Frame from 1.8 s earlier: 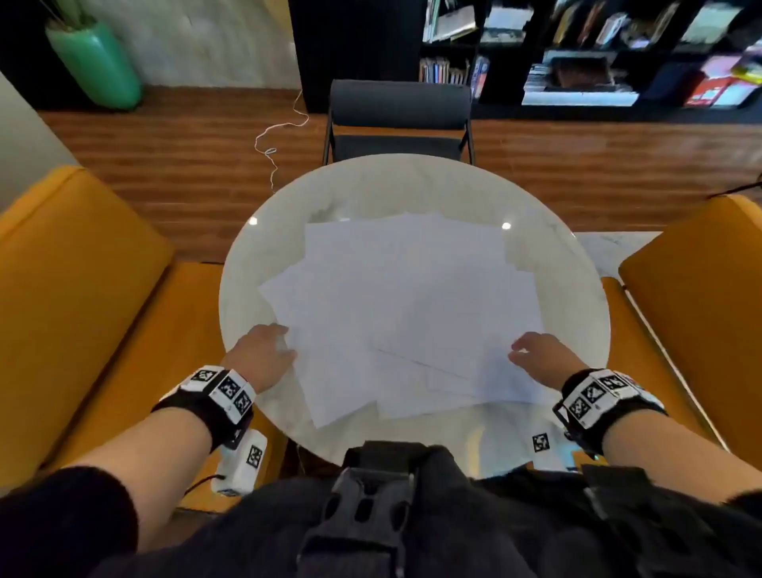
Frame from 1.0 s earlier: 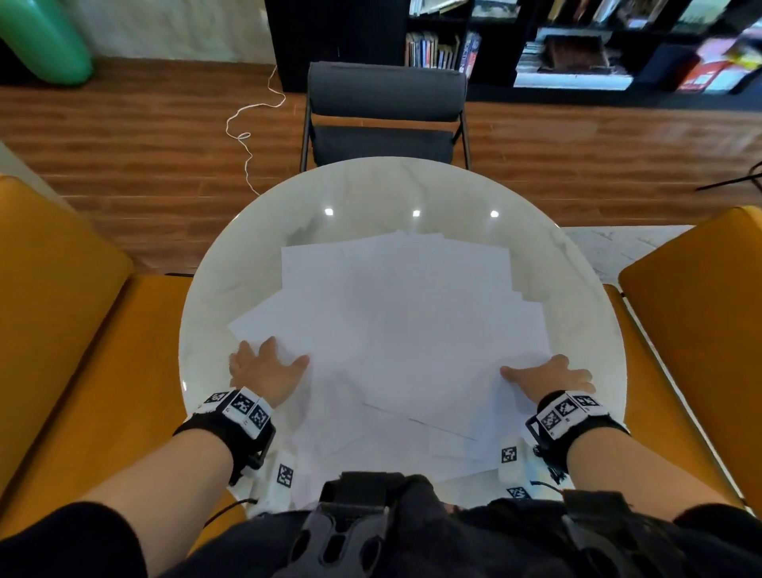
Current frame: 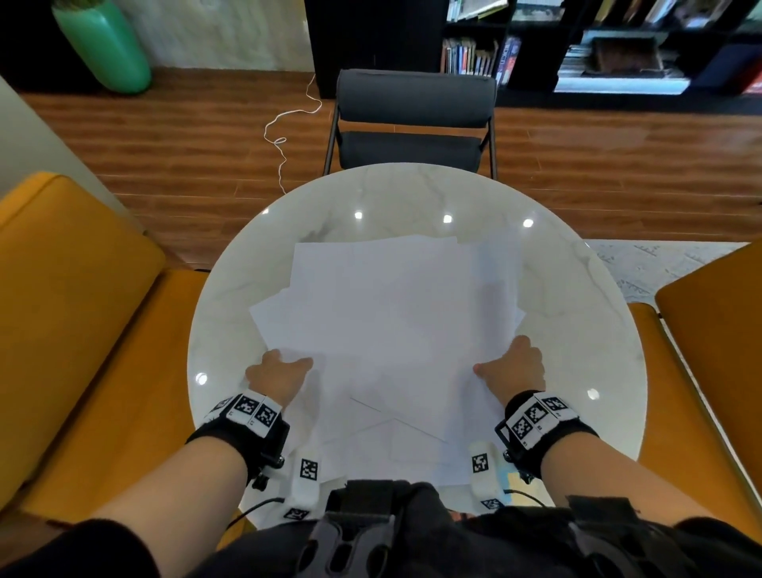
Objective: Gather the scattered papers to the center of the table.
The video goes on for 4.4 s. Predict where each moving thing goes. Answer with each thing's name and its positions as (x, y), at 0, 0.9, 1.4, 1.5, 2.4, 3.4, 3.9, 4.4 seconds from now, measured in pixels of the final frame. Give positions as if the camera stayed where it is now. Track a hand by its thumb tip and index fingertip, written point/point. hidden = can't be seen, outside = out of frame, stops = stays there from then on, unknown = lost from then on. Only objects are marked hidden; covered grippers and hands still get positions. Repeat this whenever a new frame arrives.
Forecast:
white paper sheets: (395, 352) (404, 346) (406, 352) (406, 350) (404, 330) stops
left hand: (308, 359)/(273, 352) (316, 349)/(295, 358) (321, 335)/(291, 335) (324, 335)/(300, 338) (341, 325)/(327, 322) (329, 333)/(319, 331) (341, 328)/(325, 329) (310, 337)/(299, 334)
right hand: (479, 366)/(511, 352) (485, 360)/(487, 348) (480, 372)/(485, 367) (469, 373)/(474, 362) (452, 343)/(447, 329) (460, 347)/(486, 311) (459, 328)/(474, 336) (503, 321)/(504, 311)

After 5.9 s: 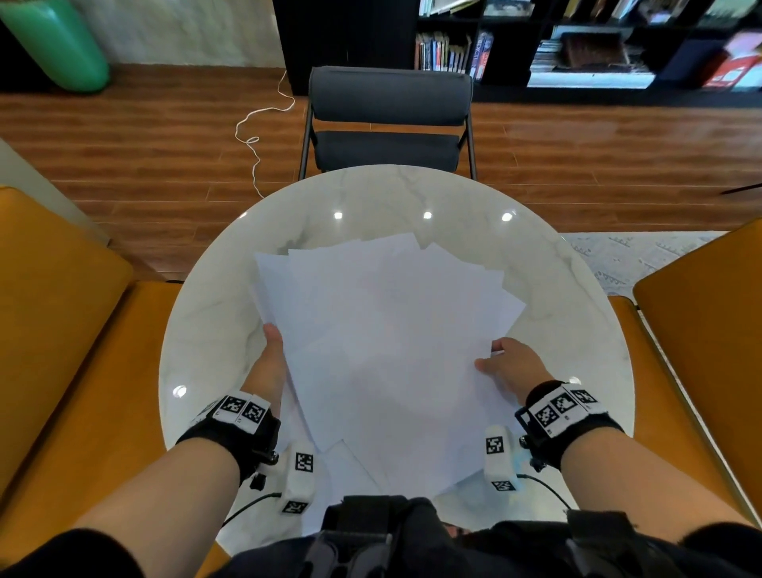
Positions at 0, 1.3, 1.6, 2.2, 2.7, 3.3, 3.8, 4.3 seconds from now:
white paper sheets: (387, 358) (391, 356) (394, 355) (403, 349) (397, 349) (400, 349) (404, 348) (417, 338)
left hand: (276, 323)/(273, 342) (317, 343)/(313, 361) (320, 332)/(314, 354) (352, 329)/(344, 328) (353, 322)/(314, 328) (359, 327)/(335, 322) (343, 323)/(342, 326) (331, 366)/(333, 377)
right hand: (478, 362)/(487, 355) (469, 352)/(476, 361) (470, 348)/(479, 356) (460, 348)/(472, 315) (452, 326)/(479, 307) (444, 329)/(463, 323) (462, 336)/(468, 346) (499, 330)/(497, 333)

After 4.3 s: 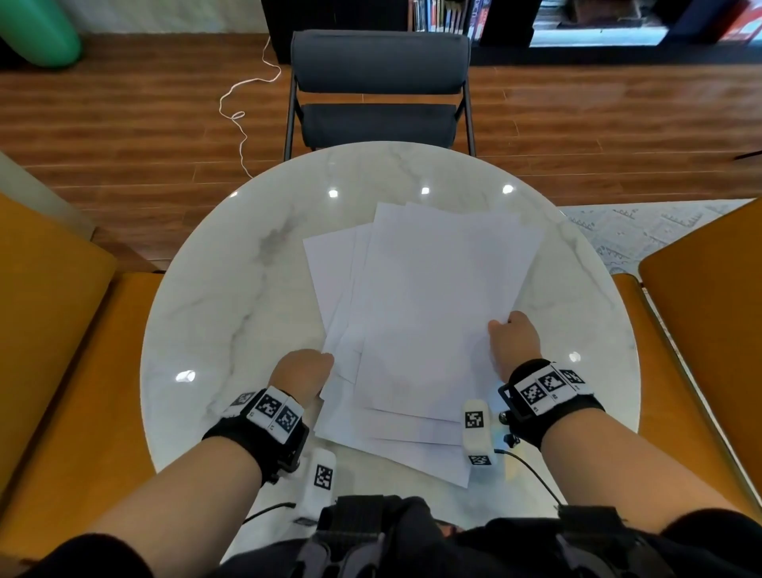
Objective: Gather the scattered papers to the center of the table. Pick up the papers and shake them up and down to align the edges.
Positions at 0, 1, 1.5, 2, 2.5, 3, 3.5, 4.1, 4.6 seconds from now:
white paper sheets: (411, 334) (391, 331) (385, 334) (386, 335) (398, 327) (399, 253) (407, 212) (409, 255) (408, 263)
left hand: (321, 365)/(323, 378) (349, 324)/(343, 327) (351, 319)/(332, 325) (355, 324)/(337, 330) (359, 318)/(358, 305) (328, 262)/(320, 235) (325, 265)/(300, 226) (300, 261)/(301, 234) (307, 285)/(299, 238)
right hand: (498, 322)/(496, 326) (429, 325)/(457, 320) (424, 338)/(437, 321) (418, 339)/(436, 327) (438, 337)/(451, 327) (462, 276)/(470, 275) (477, 272)/(497, 226) (491, 293)/(494, 257) (487, 295)/(492, 259)

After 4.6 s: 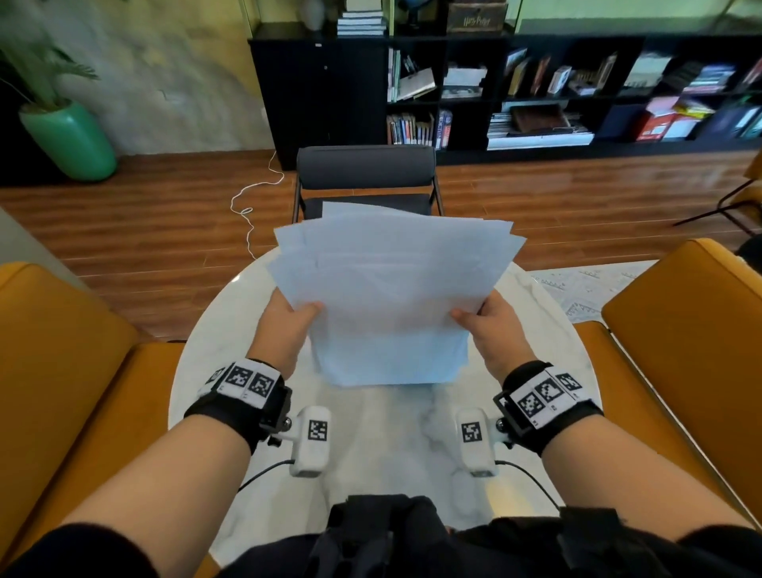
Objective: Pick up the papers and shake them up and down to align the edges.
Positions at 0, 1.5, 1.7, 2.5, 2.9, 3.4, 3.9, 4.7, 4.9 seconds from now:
white paper sheets: (393, 293) (390, 303) (390, 305) (389, 296) (391, 307) (386, 326) (384, 307) (379, 304) (391, 317)
left hand: (320, 309)/(313, 280) (339, 318)/(331, 301) (327, 312)/(321, 293) (329, 288)/(313, 268) (329, 297)/(325, 283) (302, 287)/(265, 250) (295, 313)/(293, 294) stops
right hand: (453, 315)/(455, 290) (437, 315)/(440, 290) (437, 310)/(445, 286) (442, 295)/(450, 269) (457, 288)/(484, 254) (449, 300)/(449, 283) (458, 307)/(462, 290) (455, 309)/(456, 299) (466, 305)/(465, 286)

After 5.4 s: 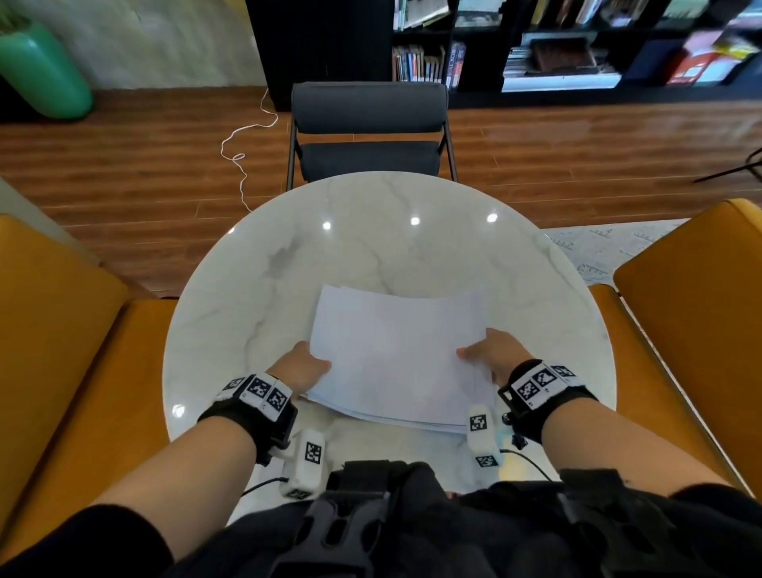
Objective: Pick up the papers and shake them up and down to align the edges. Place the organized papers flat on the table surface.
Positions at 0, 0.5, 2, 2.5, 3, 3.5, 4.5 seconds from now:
white paper sheets: (399, 358) (399, 287) (394, 301) (399, 251) (406, 265) (402, 279) (398, 317)
left hand: (328, 362)/(317, 357) (308, 312)/(294, 286) (329, 253)/(336, 248) (323, 257)/(314, 231) (335, 289)/(334, 264) (334, 320)/(330, 296) (356, 367)/(349, 321)
right hand: (454, 354)/(462, 342) (476, 299)/(480, 278) (440, 283)/(436, 282) (452, 278)/(454, 250) (448, 302)/(447, 286) (448, 329)/(445, 316) (455, 334)/(450, 302)

